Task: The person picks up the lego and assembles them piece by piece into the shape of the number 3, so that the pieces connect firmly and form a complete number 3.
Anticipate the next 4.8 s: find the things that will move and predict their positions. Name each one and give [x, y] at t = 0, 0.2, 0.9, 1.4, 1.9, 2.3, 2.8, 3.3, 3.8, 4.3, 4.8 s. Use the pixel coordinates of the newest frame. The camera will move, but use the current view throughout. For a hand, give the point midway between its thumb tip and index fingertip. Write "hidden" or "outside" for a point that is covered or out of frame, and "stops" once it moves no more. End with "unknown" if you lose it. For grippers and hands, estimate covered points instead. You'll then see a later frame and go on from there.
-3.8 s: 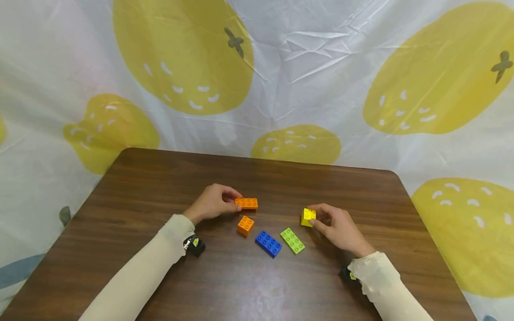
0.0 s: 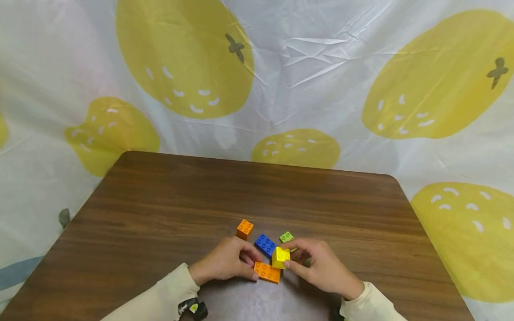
yellow square lego brick: [281, 258] [280, 260] [277, 268] stops
right hand: [283, 251] [282, 253] [279, 262] [277, 263] [278, 264] [278, 266] [277, 267] [277, 267] [278, 258] [279, 246] [275, 244]

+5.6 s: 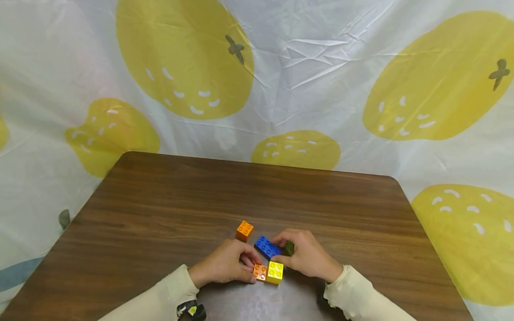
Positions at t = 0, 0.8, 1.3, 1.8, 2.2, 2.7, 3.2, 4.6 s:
blue rectangular lego brick: [267, 248] [268, 247] [269, 248] [271, 246] [273, 245] [274, 244] [276, 246] [270, 261]
right hand: [273, 246] [272, 245] [274, 245] [275, 243] [278, 242] [279, 242] [281, 244] [276, 259]

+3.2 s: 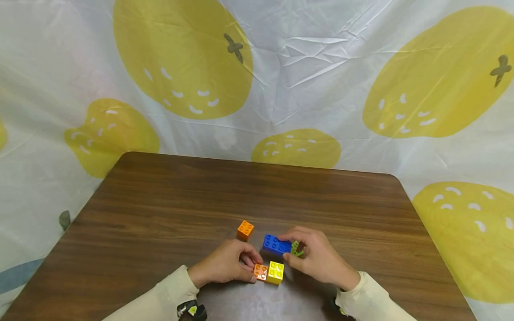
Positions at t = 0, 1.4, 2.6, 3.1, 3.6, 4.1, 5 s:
blue rectangular lego brick: [277, 245] [271, 260] [270, 266] stops
right hand: [282, 243] [276, 258] [275, 263] stops

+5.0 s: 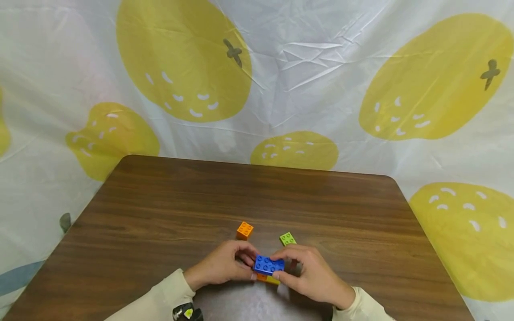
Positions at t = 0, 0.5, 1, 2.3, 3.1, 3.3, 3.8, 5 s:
orange square lego brick: [244, 231] [244, 231] [244, 231] [244, 231] [244, 231] [244, 230] [246, 229] [257, 230]
right hand: [274, 262] [280, 249] [273, 238] [257, 224] [250, 224] [248, 225] [249, 225] [260, 225]

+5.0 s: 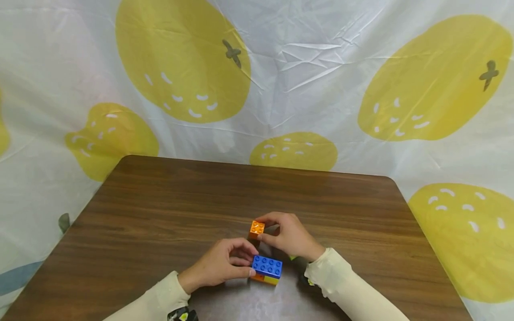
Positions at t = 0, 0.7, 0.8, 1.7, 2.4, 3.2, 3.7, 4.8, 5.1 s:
orange square lego brick: [256, 230] [263, 230] [265, 231] [272, 236] [274, 244] [276, 252] [275, 258] stops
right hand: [259, 225] [266, 226] [268, 226] [275, 231] [275, 239] [277, 247] [276, 252] stops

